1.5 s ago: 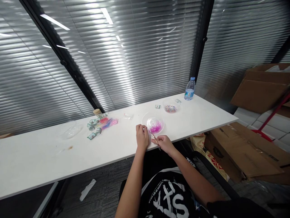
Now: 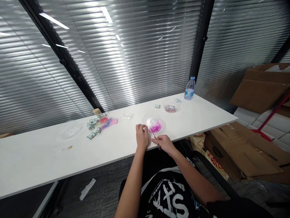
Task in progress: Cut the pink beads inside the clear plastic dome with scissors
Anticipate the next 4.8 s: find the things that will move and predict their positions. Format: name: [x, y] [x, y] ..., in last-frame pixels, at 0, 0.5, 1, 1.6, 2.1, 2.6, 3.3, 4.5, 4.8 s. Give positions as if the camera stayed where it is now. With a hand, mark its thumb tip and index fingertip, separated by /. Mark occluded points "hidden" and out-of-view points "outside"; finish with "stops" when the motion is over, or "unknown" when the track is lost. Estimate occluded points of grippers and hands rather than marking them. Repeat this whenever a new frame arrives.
rose-gold scissors: [155, 137] [155, 138] [156, 138] [155, 139] [154, 139] [155, 139] [155, 137] [159, 132] [158, 131]
right hand: [151, 139]/[159, 145] [151, 139]/[159, 145] [152, 138]/[160, 144] [151, 141]/[160, 145] [151, 141]/[159, 145] [151, 141]/[159, 145] [151, 140]/[159, 145] [158, 132]/[161, 140] [158, 130]/[160, 138]

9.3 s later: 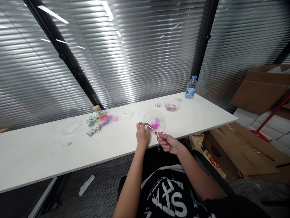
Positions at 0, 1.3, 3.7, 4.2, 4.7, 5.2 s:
rose-gold scissors: [156, 133] [157, 133] hidden [146, 125] [144, 124] [153, 120]

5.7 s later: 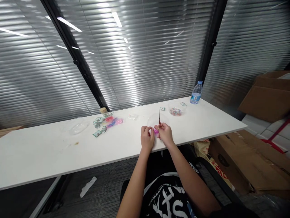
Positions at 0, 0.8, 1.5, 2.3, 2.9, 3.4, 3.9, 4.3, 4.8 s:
rose-gold scissors: [159, 122] [159, 139] [159, 139] [160, 140] [159, 140] [159, 140] [159, 140] stops
right hand: [155, 125]/[159, 128] [156, 140]/[161, 147] [156, 141]/[162, 146] [156, 141]/[163, 146] [156, 141]/[163, 147] [156, 141]/[163, 147] [155, 142]/[163, 147] [156, 142]/[163, 147] [158, 141]/[165, 147]

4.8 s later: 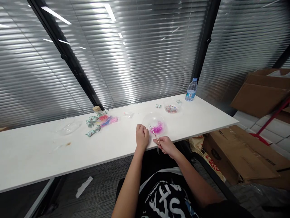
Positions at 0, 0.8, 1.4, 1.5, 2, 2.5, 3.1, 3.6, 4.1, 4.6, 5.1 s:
rose-gold scissors: [156, 137] [163, 129] [161, 125] [161, 125] [161, 125] [163, 133] [155, 137] stops
left hand: [144, 129]/[146, 132] [147, 126]/[148, 131] [148, 127]/[148, 129] stops
right hand: [153, 139]/[160, 144] [163, 133]/[168, 136] [162, 130]/[167, 128] [162, 130]/[166, 128] [162, 129]/[166, 128] [159, 134]/[165, 139] [153, 141]/[160, 146] stops

